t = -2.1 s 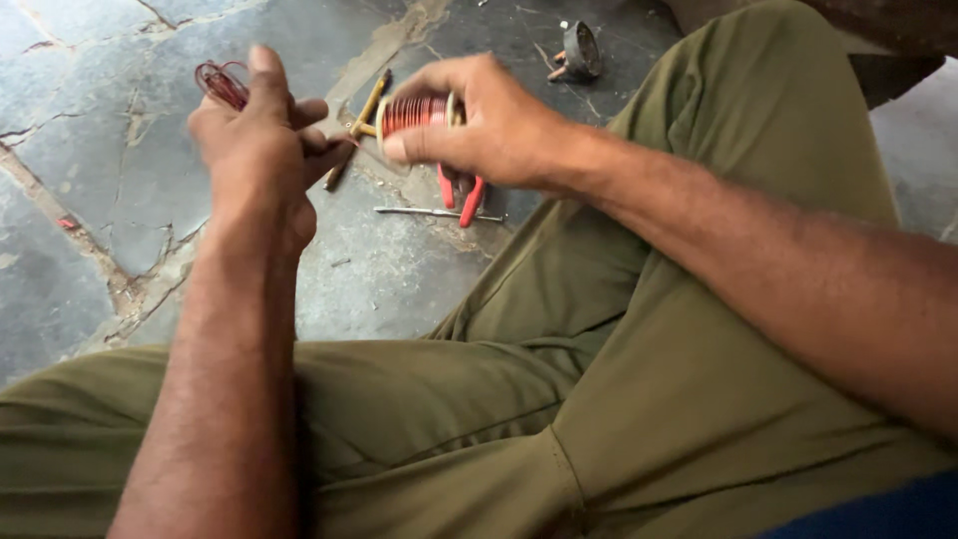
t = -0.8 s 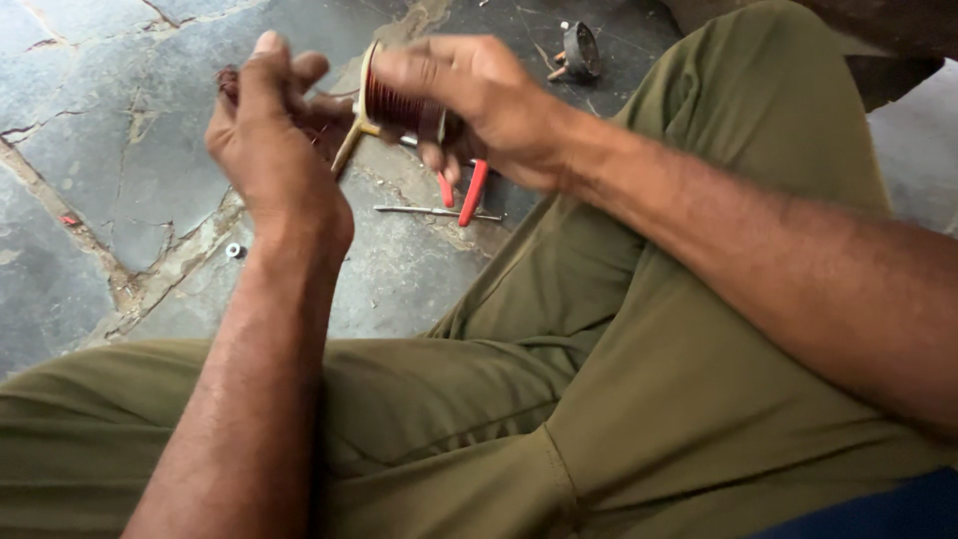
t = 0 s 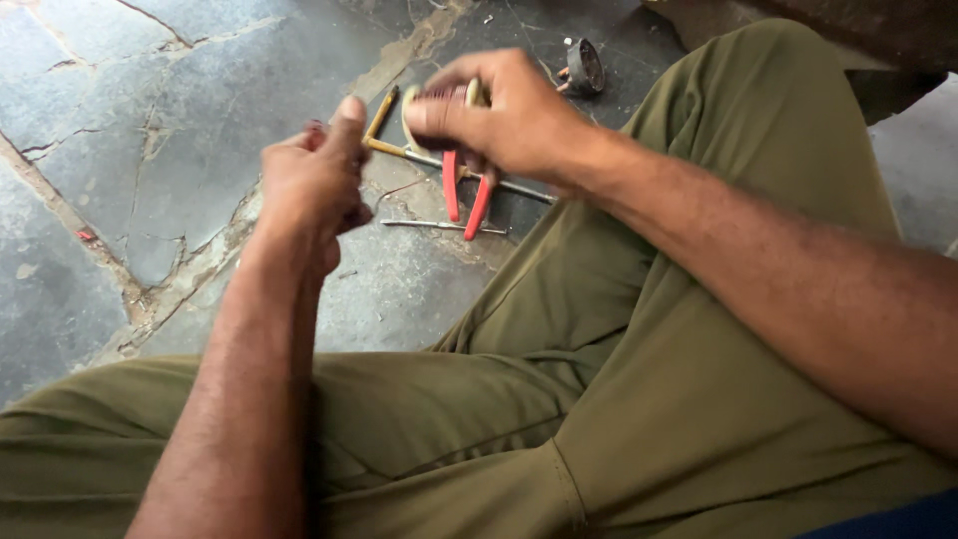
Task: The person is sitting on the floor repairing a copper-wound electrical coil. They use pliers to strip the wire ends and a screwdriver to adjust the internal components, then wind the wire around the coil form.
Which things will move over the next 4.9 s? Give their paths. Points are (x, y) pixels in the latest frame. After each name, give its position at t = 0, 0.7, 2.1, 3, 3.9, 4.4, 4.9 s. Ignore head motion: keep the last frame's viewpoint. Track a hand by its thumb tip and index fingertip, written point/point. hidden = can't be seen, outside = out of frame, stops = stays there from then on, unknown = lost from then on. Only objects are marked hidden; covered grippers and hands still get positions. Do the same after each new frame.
copper-wound white coil bobbin: (443, 114) (450, 59) (440, 95) (468, 75) (428, 156) (469, 77) (463, 60)
bundle of loose copper wire: (320, 154) (432, 160) (346, 166) (411, 168) (294, 157) (433, 176) (379, 137)
left hand: (349, 95)/(364, 150) (474, 143)/(484, 163) (367, 137)/(369, 157) (451, 120)/(459, 160) (252, 69)/(302, 124) (434, 102)/(476, 175) (433, 102)/(419, 136)
right hand: (409, 116)/(417, 114) (453, 17)/(439, 59) (421, 63)/(426, 68) (492, 1)/(450, 64) (414, 100)/(431, 139) (493, 8)/(444, 76) (477, 1)/(435, 87)

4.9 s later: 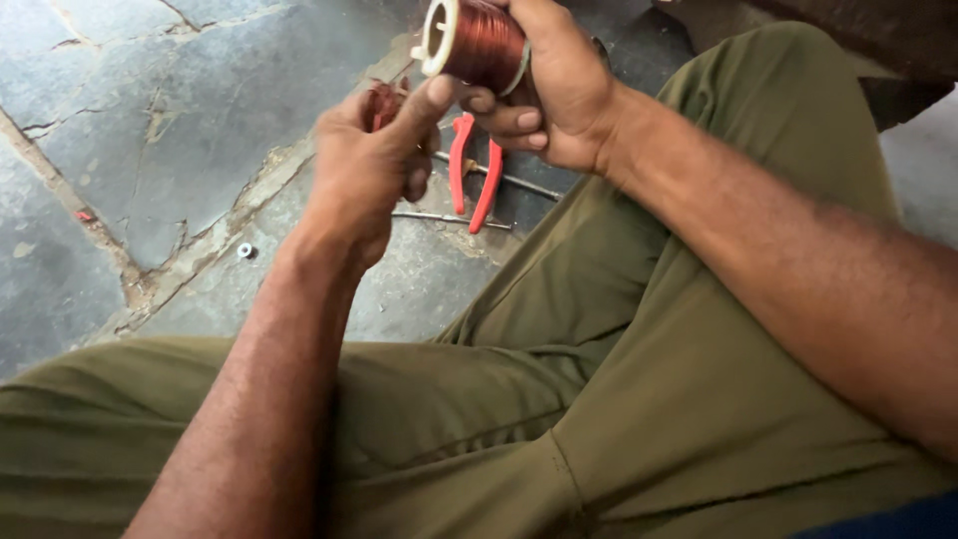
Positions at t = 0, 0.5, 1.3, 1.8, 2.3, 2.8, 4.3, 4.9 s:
copper-wound white coil bobbin: (476, 42) (447, 204) (442, 98) (461, 81) (448, 77) (454, 108) (477, 37) (467, 37)
bundle of loose copper wire: (388, 120) (348, 116) (355, 123) (413, 143) (402, 129) (333, 106) (457, 152) (442, 143)
left hand: (444, 85)/(428, 120) (376, 63)/(381, 87) (390, 89)/(395, 117) (480, 149)/(492, 138) (474, 145)/(459, 130) (383, 56)/(361, 131) (410, 52)/(494, 170) (477, 156)/(480, 152)
right hand: outside/(447, 69) (429, 139)/(440, 178) (474, 17)/(440, 59) (486, 3)/(450, 54) (471, 11)/(443, 53) (451, 36)/(441, 85) outside/(472, 32) outside/(470, 31)

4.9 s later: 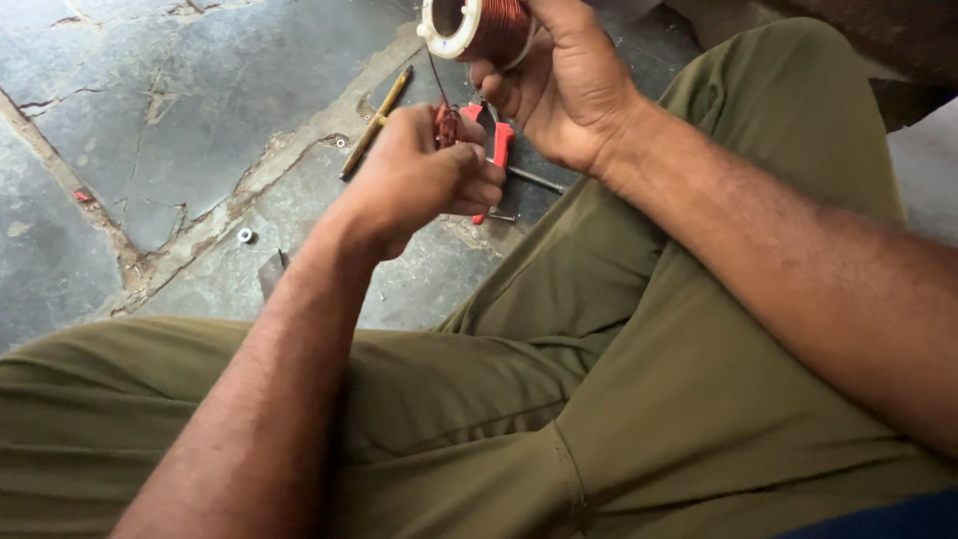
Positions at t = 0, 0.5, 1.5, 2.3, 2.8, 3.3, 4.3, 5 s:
copper-wound white coil bobbin: (476, 25) (474, 46) (481, 23) (504, 24) (442, 201) (456, 142) (491, 31) (461, 108)
bundle of loose copper wire: (448, 133) (339, 76) (374, 92) (383, 92) (301, 108) (289, 114) (408, 112) (353, 144)
left hand: (483, 147)/(485, 144) (371, 24)/(388, 73) (413, 66)/(419, 105) (438, 66)/(425, 103) (309, 17)/(296, 71) (293, 30)/(316, 71) (473, 83)/(435, 134) (340, 24)/(349, 104)
right hand: outside/(479, 20) outside/(467, 44) outside/(469, 28) outside/(477, 21) (411, 155)/(446, 190) (442, 94)/(481, 133) outside/(480, 31) (462, 41)/(450, 95)

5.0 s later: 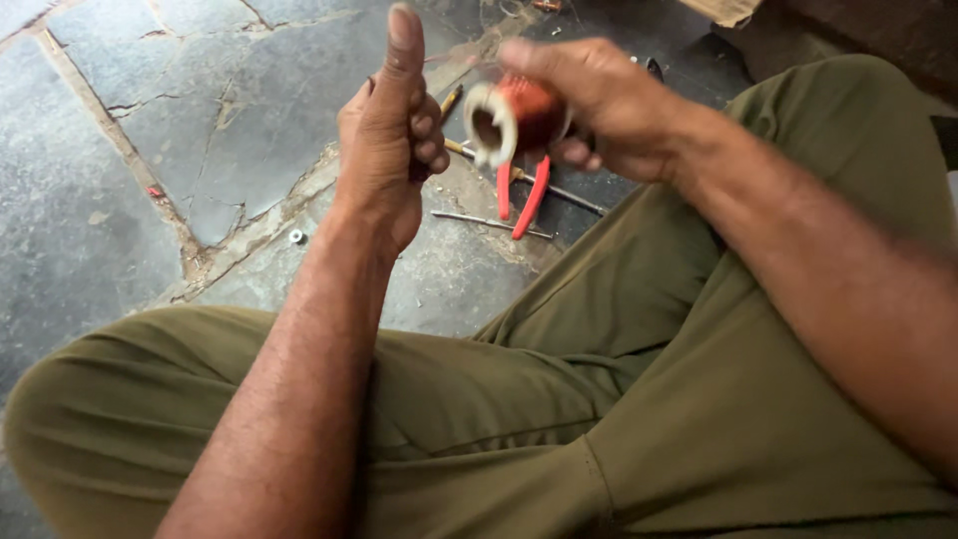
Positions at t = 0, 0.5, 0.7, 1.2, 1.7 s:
copper-wound white coil bobbin: (513, 118) (482, 206) (485, 171) (547, 79) (542, 105)
bundle of loose copper wire: (407, 147) (410, 139) (345, 140) (468, 148) (507, 161)
left hand: (409, 34)/(407, 108) (413, 84)/(399, 85) (344, 77)/(344, 87) (508, 102)/(504, 152) (545, 177)/(548, 176)
right hand: (521, 54)/(503, 105) (459, 168)/(487, 196) (482, 118)/(491, 174) (576, 14)/(533, 82) (566, 23)/(536, 93)

